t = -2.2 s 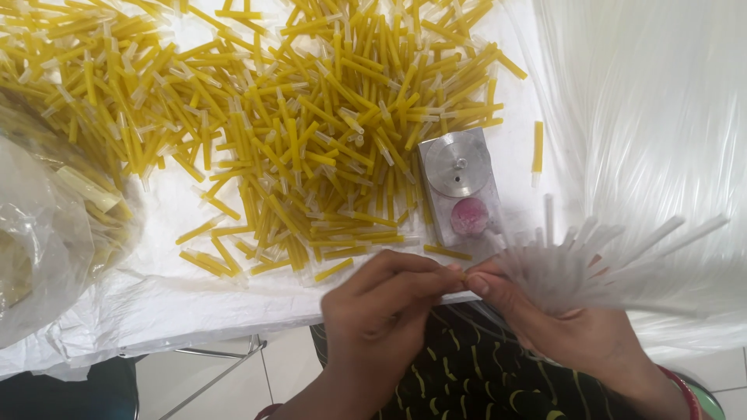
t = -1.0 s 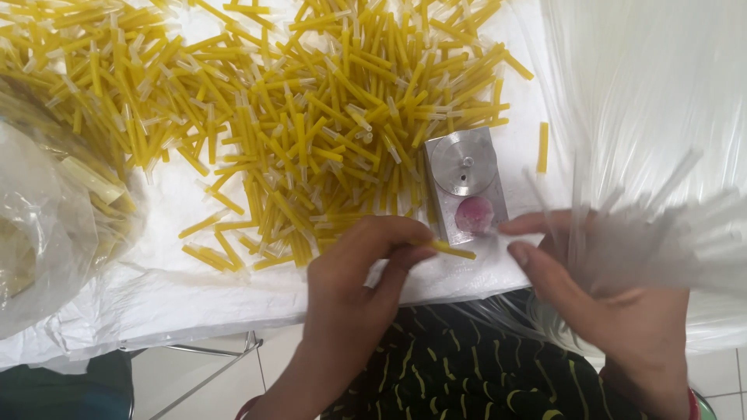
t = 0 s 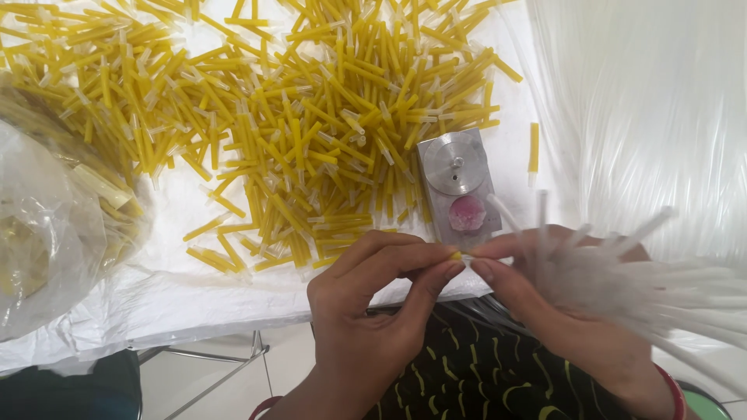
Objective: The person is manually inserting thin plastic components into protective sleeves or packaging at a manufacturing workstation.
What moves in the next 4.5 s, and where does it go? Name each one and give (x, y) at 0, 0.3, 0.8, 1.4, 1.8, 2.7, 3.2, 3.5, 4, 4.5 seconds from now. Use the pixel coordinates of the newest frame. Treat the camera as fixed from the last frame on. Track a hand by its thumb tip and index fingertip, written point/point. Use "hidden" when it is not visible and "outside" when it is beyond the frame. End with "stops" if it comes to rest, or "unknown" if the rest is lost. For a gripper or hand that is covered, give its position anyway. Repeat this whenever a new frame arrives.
bundle of clear plastic tubes: (589, 280) (586, 267) (612, 251) (564, 259) (570, 263) (531, 257) (515, 280) (483, 326) (492, 332) (616, 252)
yellow sleeve with clear tip: (454, 255) (458, 255) (458, 260) (456, 258) (459, 258) (457, 282) (448, 288) hidden hidden hidden
left hand: (448, 265)/(441, 247) (453, 265)/(446, 248) (444, 272)/(450, 255) (440, 267)/(446, 253) (448, 267)/(450, 250) (442, 285)/(450, 277) (433, 294)/(441, 280) (407, 357)/(417, 325) (422, 337)/(431, 315) (321, 291)/(329, 268)
right hand: (490, 267)/(485, 252) (488, 260)/(486, 247) (493, 271)/(489, 259) (475, 263)/(471, 255) (483, 267)/(479, 254) (477, 285)/(466, 285) (460, 289)/(460, 290) (481, 320)/(464, 297) (473, 353)/(449, 326) (516, 264)/(517, 254)

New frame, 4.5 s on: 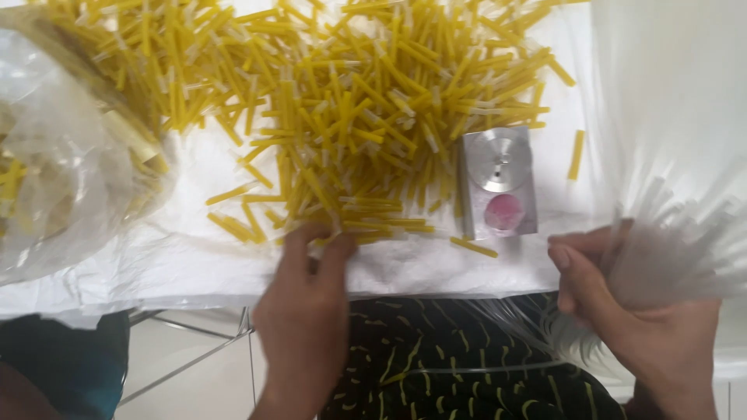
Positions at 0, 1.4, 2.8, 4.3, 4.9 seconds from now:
bundle of clear plastic tubes: (659, 259) (595, 255) (645, 239) (545, 265) (519, 307)
yellow sleeve with clear tip: (350, 240) (500, 256) hidden hidden hidden
yellow sleeve with clear tip: hidden hidden (361, 213) (481, 262) (449, 302)
left hand: (343, 268)/(354, 244) (465, 263)/(482, 249) (358, 239)/(373, 212) (464, 265)/(482, 248) (448, 326)/(447, 295)
right hand: (548, 261)/(550, 251) (508, 263)/(491, 254) (557, 241)/(570, 240) (489, 267)/(478, 261) (510, 292)/(501, 273)

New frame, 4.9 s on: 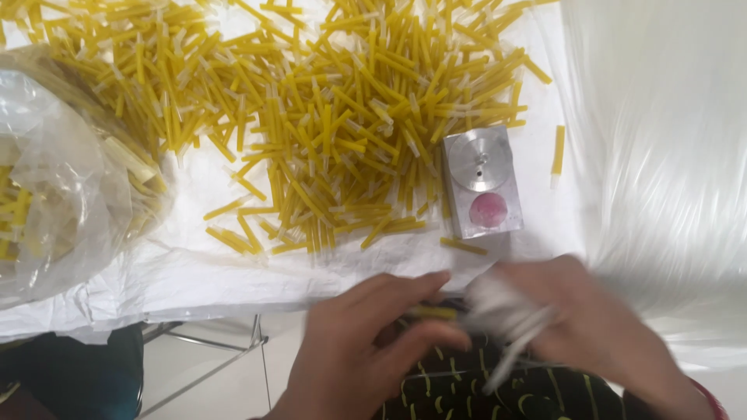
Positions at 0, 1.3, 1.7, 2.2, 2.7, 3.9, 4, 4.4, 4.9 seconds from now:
bundle of clear plastic tubes: (504, 313) (584, 300) (543, 268) (576, 272) (529, 262) (589, 231) (605, 233) (574, 282) (573, 290)
yellow sleeve with clear tip: hidden (453, 263) (454, 268) (465, 278) (458, 277) hidden hidden hidden hidden
left hand: (434, 335)/(432, 304) (448, 275)/(449, 258) (439, 275)/(449, 261) (452, 286)/(458, 272) (443, 288)/(453, 271) (386, 252)/(399, 230) (398, 272)/(426, 240) (437, 262)/(439, 246) (449, 263)/(443, 248)
right hand: (494, 298)/(485, 280) (483, 274)/(486, 255) (472, 274)/(467, 268) (489, 285)/(473, 283) (472, 280)/(460, 272) (512, 241)/(516, 226) (513, 245)/(512, 229) (486, 269)/(487, 253) (475, 268)/(472, 254)

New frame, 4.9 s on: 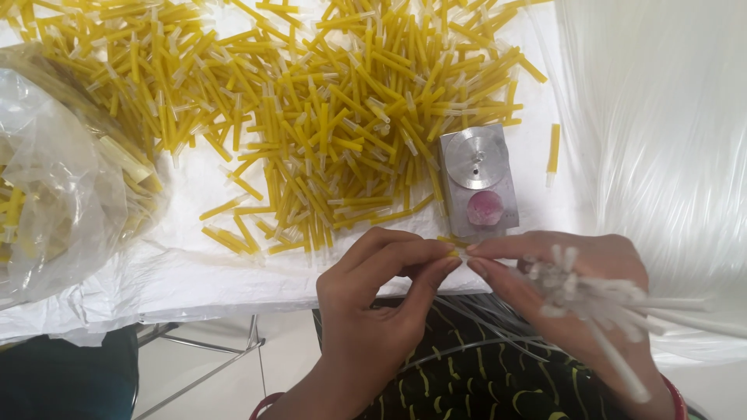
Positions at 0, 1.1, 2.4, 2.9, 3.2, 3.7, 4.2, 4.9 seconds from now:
bundle of clear plastic tubes: (574, 292) (578, 257) (611, 226) (590, 280) (566, 297) (547, 267) (519, 309) (577, 230)
yellow sleeve with clear tip: hidden hidden (366, 234) (457, 258) (467, 263) (467, 278) hidden hidden
left hand: (451, 264)/(445, 249) (422, 319)/(423, 310) (358, 248)/(361, 233) (449, 268)/(451, 251) (453, 269)/(459, 254) (455, 282)/(462, 273) (457, 315)/(463, 293) (402, 254)/(402, 235)
right hand: (476, 270)/(474, 256) (506, 262)/(489, 257) (528, 229)/(527, 217) (496, 271)/(495, 254) (492, 286)/(486, 258) (480, 280)/(467, 279) (481, 336)/(468, 300) (516, 231)/(524, 222)

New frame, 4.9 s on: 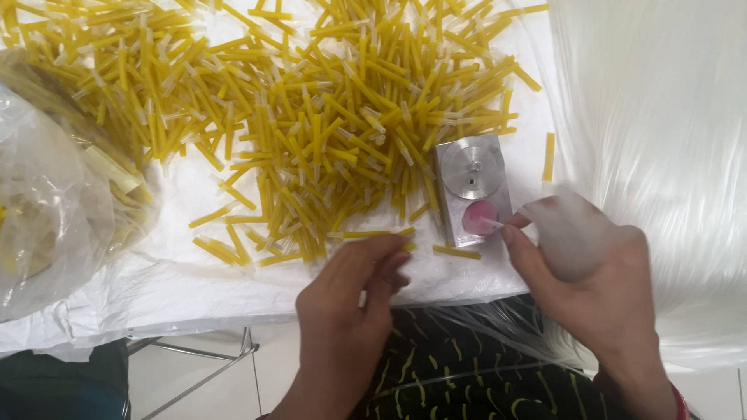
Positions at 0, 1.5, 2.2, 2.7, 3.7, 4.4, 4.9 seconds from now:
bundle of clear plastic tubes: (574, 236) (500, 329) (618, 275) (611, 272) (569, 291) (597, 269) (601, 247)
yellow sleeve with clear tip: hidden hidden hidden (452, 256) (462, 259) (402, 350) hidden
left hand: (398, 261)/(398, 242) (464, 331)/(475, 311) (424, 256)/(414, 239) (445, 262)/(443, 244) (452, 270)/(451, 255) (428, 316)/(438, 298) (360, 257)/(374, 236)
right hand: (513, 236)/(521, 227) (493, 329)/(486, 225) (519, 278)/(520, 266) (516, 264)/(508, 245) (491, 284)/(490, 260) (520, 279)/(503, 272) (527, 235)/(532, 220)

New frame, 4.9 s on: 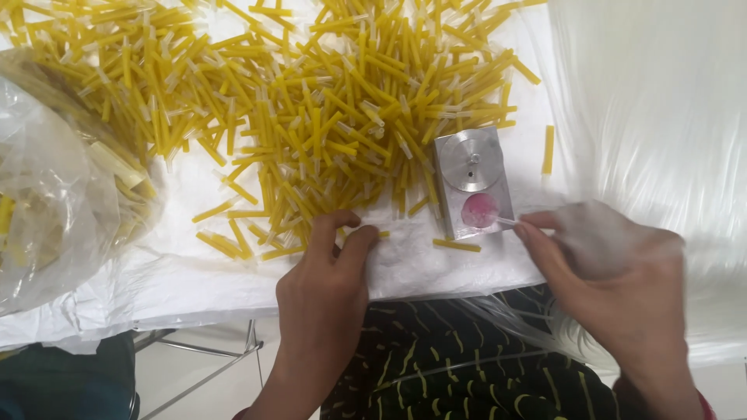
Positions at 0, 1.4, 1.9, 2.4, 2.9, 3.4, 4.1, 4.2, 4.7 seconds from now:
bundle of clear plastic tubes: (598, 239) (540, 279) (537, 304) (655, 249) (625, 261) (574, 289) (560, 270) (557, 261) (602, 269)
yellow sleeve with clear tip: (371, 234) (457, 274) hidden hidden hidden hidden hidden hidden hidden
yellow sleeve with clear tip: hidden hidden hidden hidden (448, 236) (472, 250) (468, 272) (466, 269) hidden
left hand: (359, 251)/(373, 230) (438, 288)/(449, 276) (438, 285)/(443, 252) (369, 205)/(371, 192) (444, 244)/(440, 218) (455, 254)/(459, 238) (445, 275)/(464, 260) (439, 290)/(453, 279) (457, 287)/(457, 278)
right hand: (525, 228)/(529, 213) (478, 277)/(469, 275) (483, 313)/(475, 284) (551, 234)/(558, 215) (509, 233)/(505, 222) (487, 267)/(485, 240) (484, 272)/(469, 274) (496, 263)/(484, 265) (513, 284)/(512, 271)

